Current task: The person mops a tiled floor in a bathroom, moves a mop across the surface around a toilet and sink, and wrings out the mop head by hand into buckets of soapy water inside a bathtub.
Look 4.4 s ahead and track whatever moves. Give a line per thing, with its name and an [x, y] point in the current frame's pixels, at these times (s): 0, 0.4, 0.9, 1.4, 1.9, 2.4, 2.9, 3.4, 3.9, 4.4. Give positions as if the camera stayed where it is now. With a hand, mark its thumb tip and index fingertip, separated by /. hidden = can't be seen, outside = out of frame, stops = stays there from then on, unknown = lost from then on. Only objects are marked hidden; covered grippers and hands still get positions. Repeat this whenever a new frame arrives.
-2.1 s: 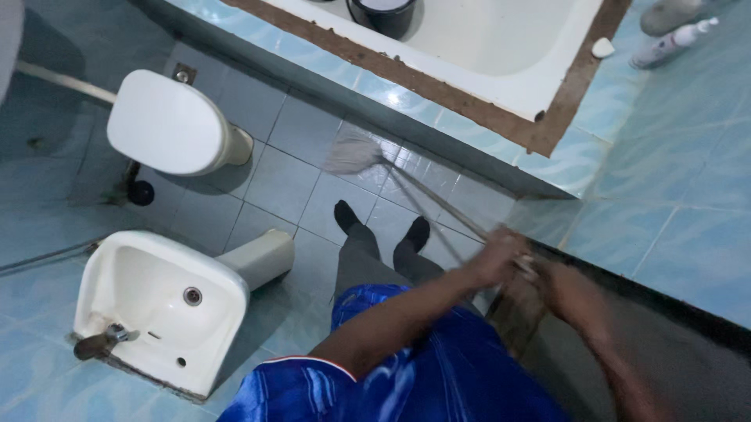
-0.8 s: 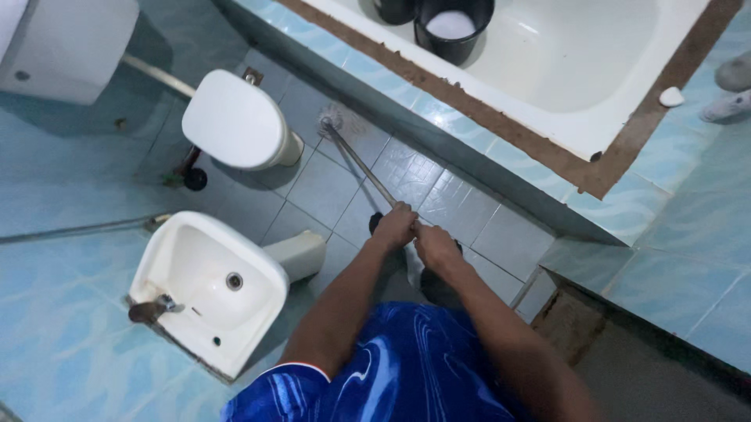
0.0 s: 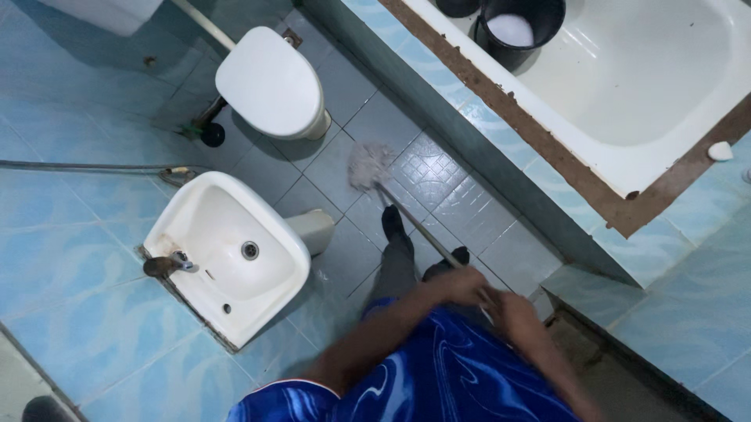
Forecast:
string mop with metal handle: [411, 219] [357, 174] [471, 219] [403, 198] [401, 221] [560, 342] [441, 281] [494, 294] [655, 389] [589, 311]
left hand: [481, 304]/[483, 294] [412, 240]/[415, 230] [532, 324]/[544, 311] [460, 267]/[456, 255] [471, 283]/[467, 275] outside [476, 344]/[473, 330] [579, 353]/[577, 345] [656, 418]/[643, 413] [558, 323]/[539, 325]
right hand: [489, 305]/[482, 287] [417, 249]/[415, 237] [546, 336]/[553, 326] [457, 260]/[463, 258] [489, 297]/[484, 283] outside [491, 359]/[491, 351] [606, 387]/[602, 370] outside [527, 357]/[523, 347]

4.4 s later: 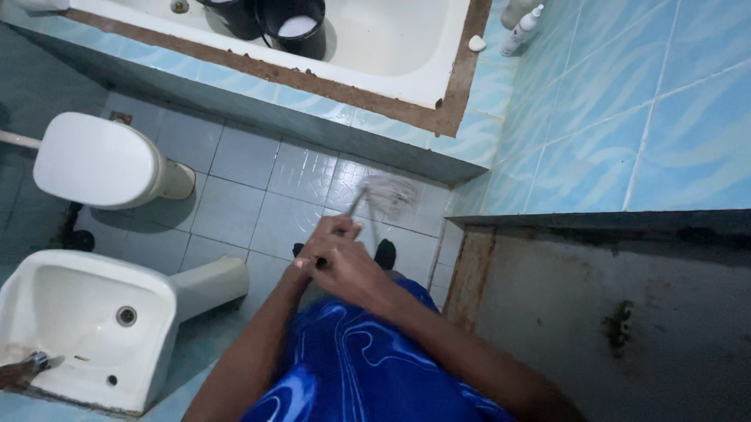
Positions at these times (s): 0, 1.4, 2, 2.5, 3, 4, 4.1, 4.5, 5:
string mop with metal handle: [358, 204] [259, 75] outside outside outside outside outside outside outside
left hand: [359, 228]/[349, 240] [269, 109]/[267, 103] outside outside outside outside outside outside outside
right hand: [302, 266]/[307, 261] outside/[280, 16] outside outside outside outside outside outside outside

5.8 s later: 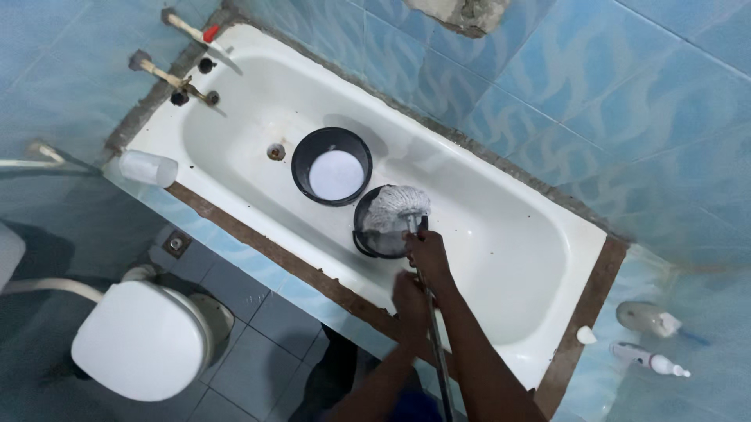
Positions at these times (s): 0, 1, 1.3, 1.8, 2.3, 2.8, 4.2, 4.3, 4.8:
string mop with metal handle: [420, 252] [405, 265] [389, 269] [402, 266] [394, 297] [403, 292] [420, 290] [411, 264] [428, 228]
left hand: [408, 270]/[417, 275] [392, 208]/[417, 203] [383, 217]/[408, 217] [396, 217]/[423, 229] [388, 242]/[422, 257] [409, 242]/[436, 251] [439, 212]/[440, 211] [436, 193]/[432, 194] [407, 169]/[413, 169]
right hand: [404, 233]/[407, 246] [431, 187]/[404, 185] [412, 181]/[403, 179] [406, 192]/[415, 182] [448, 218]/[422, 186] [423, 200]/[419, 192] [411, 255]/[466, 197] [398, 276]/[451, 222] [420, 222]/[441, 205]

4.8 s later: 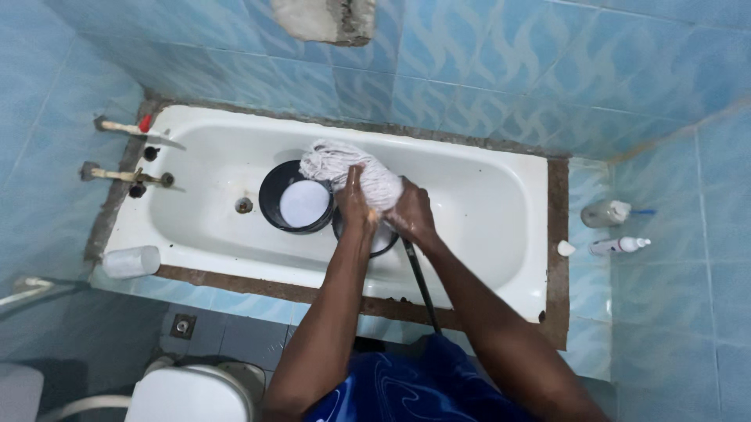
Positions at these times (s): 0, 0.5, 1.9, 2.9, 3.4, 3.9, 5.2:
string mop with metal handle: [387, 205] [375, 203] [373, 263] [356, 228] [471, 331] [446, 345] outside
left hand: [351, 164]/[358, 163] [349, 156]/[360, 154] [377, 203]/[375, 205] [296, 170]/[276, 168] [369, 297]/[360, 273] [412, 395]/[402, 396] outside
right hand: [378, 202]/[390, 183] [367, 208]/[367, 188] [342, 180]/[338, 178] [384, 271]/[388, 271] [395, 301]/[390, 293] outside outside

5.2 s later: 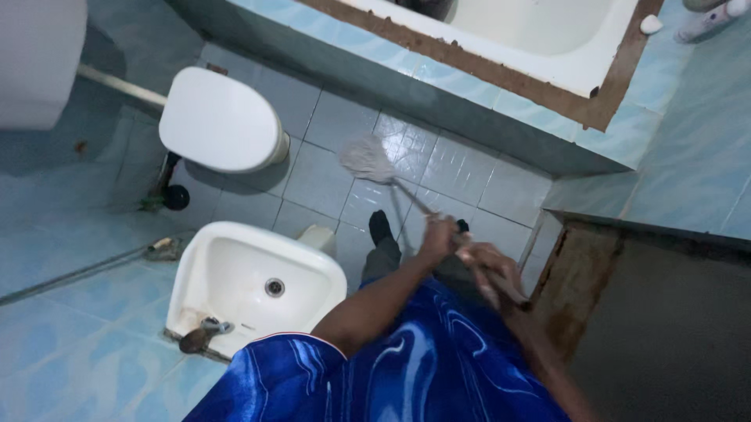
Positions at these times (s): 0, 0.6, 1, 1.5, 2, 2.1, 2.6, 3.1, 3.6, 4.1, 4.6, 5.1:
string mop with metal handle: [414, 200] [408, 211] [381, 213] [576, 266] [524, 238] [490, 221] [489, 258] [542, 292] [412, 253] [332, 229] [389, 168] [387, 99]
left hand: [465, 233]/[451, 230] [417, 228]/[413, 223] [415, 228]/[401, 224] [566, 299]/[556, 292] [507, 265]/[491, 265] [476, 241]/[467, 241] [519, 301]/[516, 296] [537, 320]/[535, 314] [446, 273]/[444, 265] [403, 231]/[388, 222] [451, 202]/[445, 186] [439, 129]/[430, 120]
right hand: [470, 261]/[462, 259] [411, 284]/[402, 269] [436, 269]/[440, 267] [569, 338]/[578, 348] [491, 294]/[486, 289] [449, 276]/[453, 273] [531, 327]/[523, 317] [556, 339]/[554, 345] [434, 307]/[435, 304] [385, 270]/[376, 263] [438, 212]/[439, 220] [422, 112]/[431, 124]

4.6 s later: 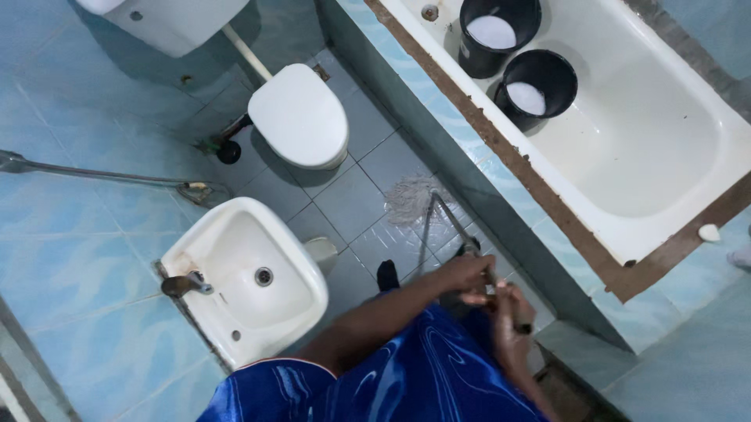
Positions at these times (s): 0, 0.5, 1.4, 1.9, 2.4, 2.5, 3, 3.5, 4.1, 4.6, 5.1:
string mop with metal handle: [455, 225] [489, 171] [477, 196] [440, 196] [522, 260] [503, 239] [446, 182] [513, 276] [413, 238] [547, 306] [415, 280]
left hand: [485, 284]/[487, 268] [511, 219]/[506, 207] [458, 235]/[449, 215] [408, 318]/[398, 314] [473, 356]/[467, 353] [475, 350]/[470, 347] [488, 316]/[479, 316] [497, 362]/[490, 364] [496, 379]/[489, 379] [490, 365]/[487, 363] [480, 339]/[466, 334]
right hand: [492, 284]/[484, 292] [525, 198]/[524, 211] [561, 254]/[555, 247] [506, 246]/[499, 237] [630, 302]/[618, 298] [589, 275]/[590, 280] [495, 222]/[495, 216] [639, 304]/[622, 298] [467, 251]/[473, 249] [682, 316]/[659, 297] [475, 296]/[471, 289]

